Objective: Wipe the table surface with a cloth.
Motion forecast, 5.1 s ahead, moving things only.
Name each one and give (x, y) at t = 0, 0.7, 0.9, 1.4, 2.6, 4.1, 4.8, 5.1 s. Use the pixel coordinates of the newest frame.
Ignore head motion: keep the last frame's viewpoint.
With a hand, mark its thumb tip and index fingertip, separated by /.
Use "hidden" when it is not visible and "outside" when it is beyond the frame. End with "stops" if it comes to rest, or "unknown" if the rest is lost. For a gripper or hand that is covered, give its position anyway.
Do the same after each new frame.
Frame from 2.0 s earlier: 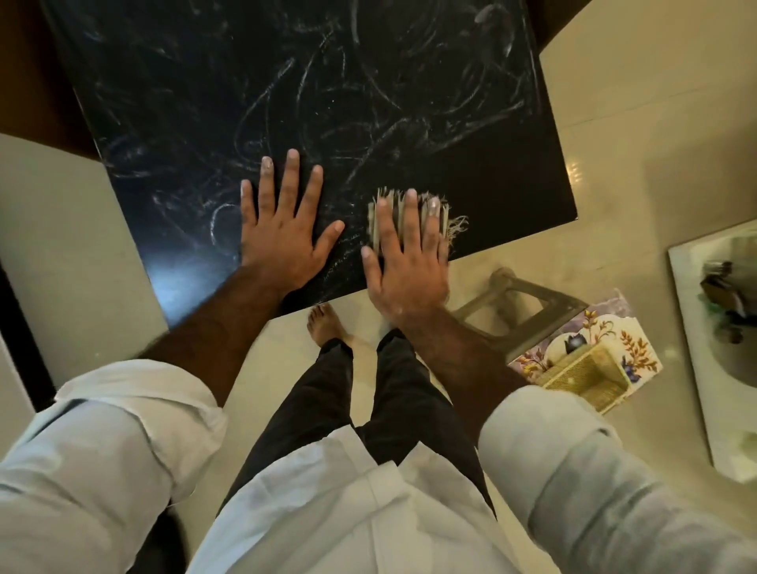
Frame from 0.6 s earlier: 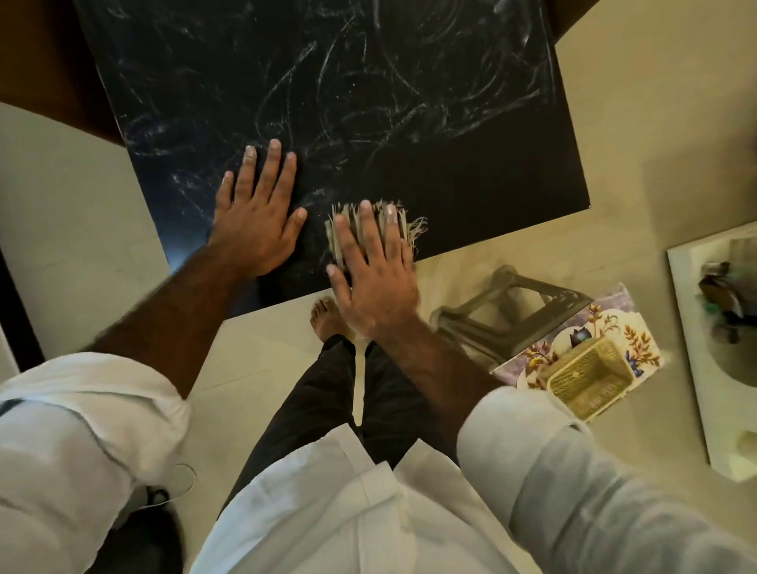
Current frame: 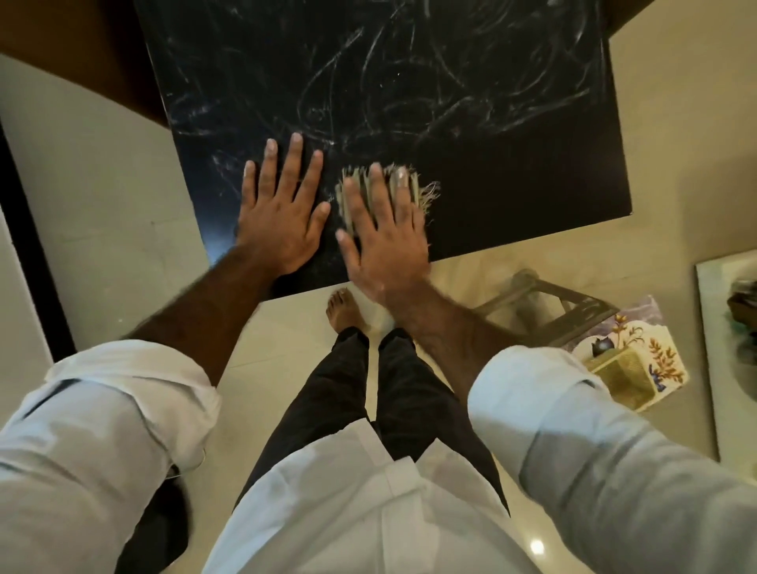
striped beige fringed cloth: (378, 206) (358, 202) (365, 204) (353, 229) (291, 238) (303, 195) (320, 157) (281, 203)
left hand: (328, 200)/(312, 146) (297, 192)/(287, 139) (340, 200)/(317, 146) (387, 247)/(366, 195) (327, 244)/(295, 196) (343, 196)/(305, 152) (361, 164)/(328, 114) (319, 213)/(289, 163)
right hand: (341, 231)/(358, 176) (325, 222)/(333, 169) (417, 181)/(434, 132) (452, 179)/(478, 136) (392, 198)/(403, 137) (365, 187)/(397, 132) (375, 184)/(407, 128) (369, 181)/(403, 127)

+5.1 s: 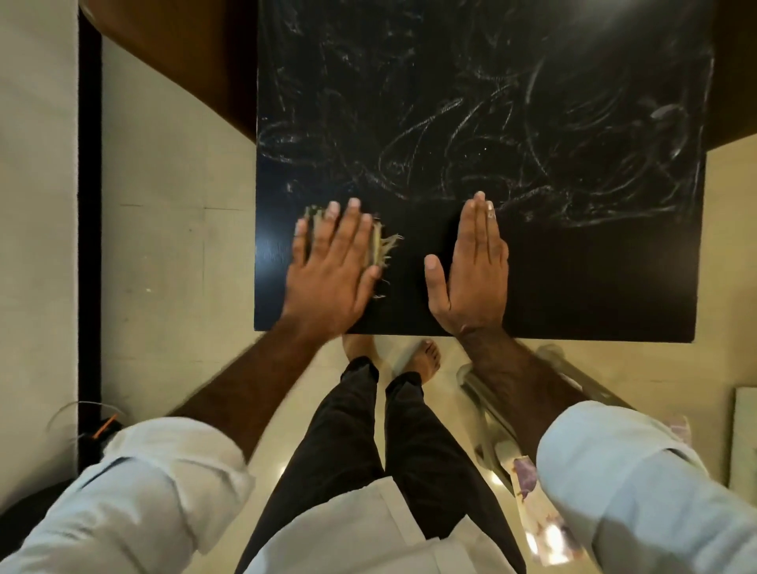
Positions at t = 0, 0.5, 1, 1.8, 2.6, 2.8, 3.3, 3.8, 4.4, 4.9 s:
striped beige fringed cloth: (341, 245) (370, 212) (371, 156) (490, 242) (517, 173) (465, 192) (565, 173) (666, 201) (680, 205) (663, 207)
left hand: (374, 264)/(359, 209) (401, 236)/(395, 181) (405, 174)/(389, 121) (356, 187)/(336, 139) (359, 188)/(338, 140) (402, 192)/(388, 136) (473, 207)/(474, 153) (477, 203)/(475, 152) (546, 210)/(547, 156) (547, 210)/(548, 156)
right hand: (433, 249)/(479, 203) (426, 212)/(461, 159) (435, 205)/(485, 160) (440, 251)/(476, 207) (472, 175)/(520, 143) (421, 208)/(452, 162) (521, 179)/(558, 140) (618, 195)/(672, 166) (644, 198)/(703, 176) (619, 206)/(679, 175)

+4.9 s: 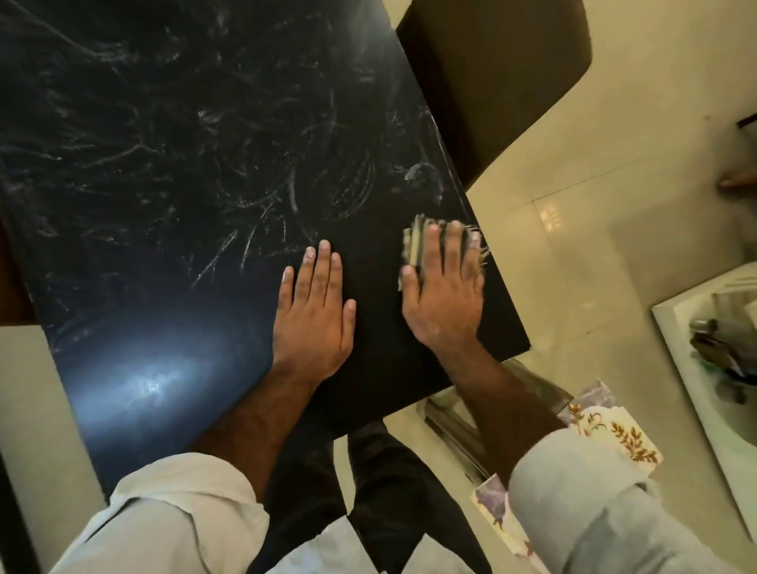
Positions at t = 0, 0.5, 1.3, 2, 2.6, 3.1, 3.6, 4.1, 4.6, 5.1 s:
striped beige fringed cloth: (441, 256) (397, 248) (412, 268) (344, 277) (299, 310) (187, 344) (96, 319) (102, 310) (136, 335) (96, 357)
left hand: (348, 298)/(328, 253) (346, 299)/(326, 253) (238, 328)/(192, 291) (170, 355)/(121, 320) (145, 370)/(106, 333) (127, 402)/(82, 365) (108, 428)/(50, 385) (106, 432)/(52, 374) (115, 432)/(47, 378) (105, 430)/(49, 378)
right hand: (408, 269)/(441, 225) (363, 269)/(388, 218) (379, 280)/(408, 237) (306, 285)/(341, 249) (268, 336)/(294, 286) (160, 381)/(169, 322) (55, 347)/(79, 292) (59, 334)/(87, 284) (104, 362)/(119, 309) (61, 394)/(64, 336)

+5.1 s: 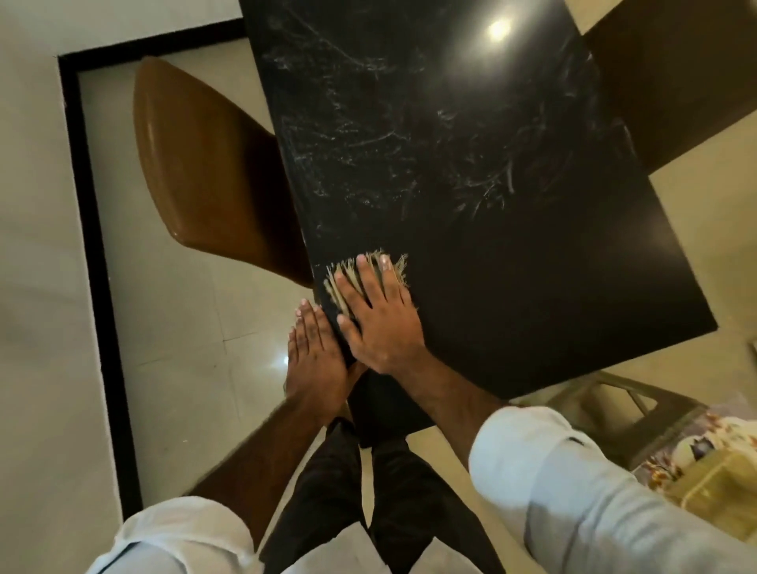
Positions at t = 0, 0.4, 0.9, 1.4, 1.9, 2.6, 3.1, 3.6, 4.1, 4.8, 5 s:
striped beige fringed cloth: (368, 289) (482, 252) (359, 278) (386, 271) (483, 237) (512, 209) (566, 177) (556, 151) (465, 161) (409, 202) (380, 232)
left hand: (373, 349)/(316, 306) (379, 353)/(315, 302) (382, 350)/(319, 301) (409, 272)/(380, 233) (504, 248)/(498, 204) (536, 220)/(529, 182) (590, 187)/(586, 151) (583, 157)/(569, 122) (492, 159)/(470, 128) (433, 202)/(413, 169) (403, 234)/(383, 198)
right hand: (340, 315)/(345, 270) (447, 262)/(474, 227) (334, 307)/(334, 266) (494, 253)/(515, 221) (545, 229)/(566, 211) (581, 209)/(605, 178) (599, 203)/(623, 169) (602, 205)/(624, 170) (599, 208)/(623, 168) (468, 200)/(481, 164) (466, 199)/(478, 163)

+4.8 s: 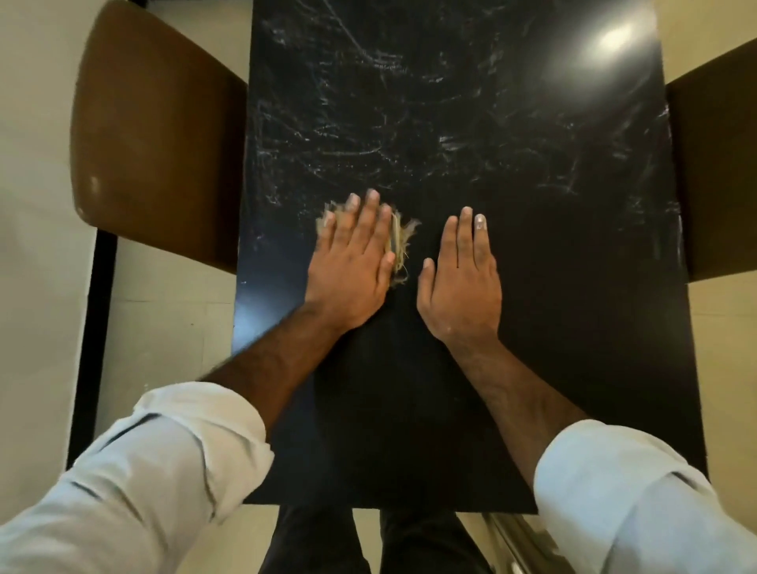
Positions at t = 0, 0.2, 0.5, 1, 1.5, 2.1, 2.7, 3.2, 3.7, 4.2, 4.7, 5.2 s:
striped beige fringed cloth: (361, 241) (312, 269) (332, 215) (277, 216) (317, 233) (413, 228) (520, 217) (559, 245) (539, 246) (529, 212) (490, 263) (125, 397)
left hand: (388, 250)/(379, 202) (338, 279)/(331, 229) (361, 218)/(348, 173) (305, 213)/(285, 172) (343, 240)/(334, 193) (375, 224)/(354, 178) (359, 246)/(345, 201) (414, 250)/(397, 204) (411, 251)/(395, 208) (412, 252)/(396, 208) (368, 320)/(350, 278) (6, 460)/outside
right hand: (433, 259)/(464, 218) (431, 257)/(461, 216) (430, 259)/(460, 217) (431, 258)/(460, 215) (432, 259)/(461, 216) (420, 247)/(454, 202) (472, 220)/(505, 181) (509, 254)/(547, 209) (489, 264)/(520, 209) (470, 231)/(510, 171) (489, 280)/(470, 212) (133, 422)/(60, 349)

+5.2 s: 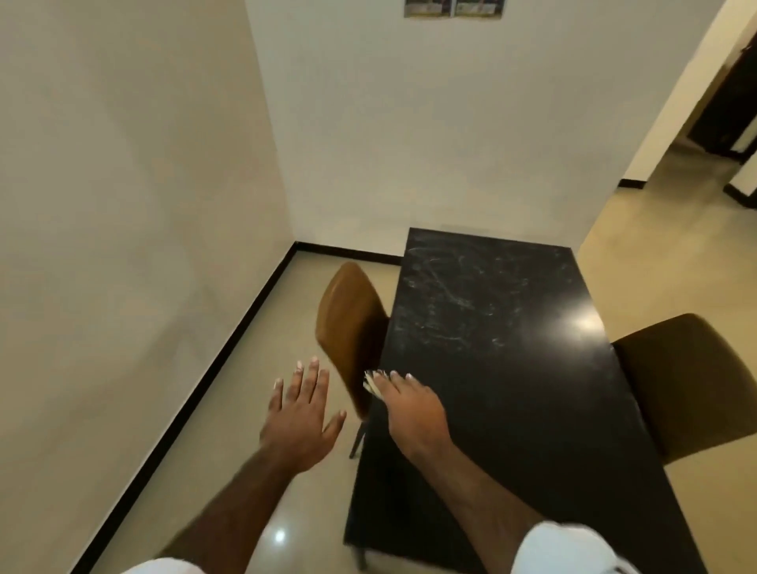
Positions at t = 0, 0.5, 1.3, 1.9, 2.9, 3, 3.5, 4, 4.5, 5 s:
striped beige fringed cloth: (390, 392) (249, 378) (296, 227) (363, 198) (437, 227) (435, 231) (427, 267) (438, 328) (439, 317) (436, 323)
left hand: (343, 404)/(320, 364) (183, 396)/(173, 353) (263, 241)/(261, 222) (341, 196)/(349, 190) (437, 212)/(462, 210) (440, 219)/(466, 216) (440, 257)/(468, 266) (452, 304)/(479, 313) (454, 300)/(483, 306) (454, 301)/(484, 304)
right hand: (388, 405)/(376, 366) (244, 390)/(237, 352) (292, 220)/(300, 197) (357, 200)/(370, 179) (429, 227)/(450, 223) (430, 231)/(451, 227) (439, 272)/(459, 279) (440, 317)/(451, 333) (444, 308)/(454, 324) (445, 315)/(453, 332)

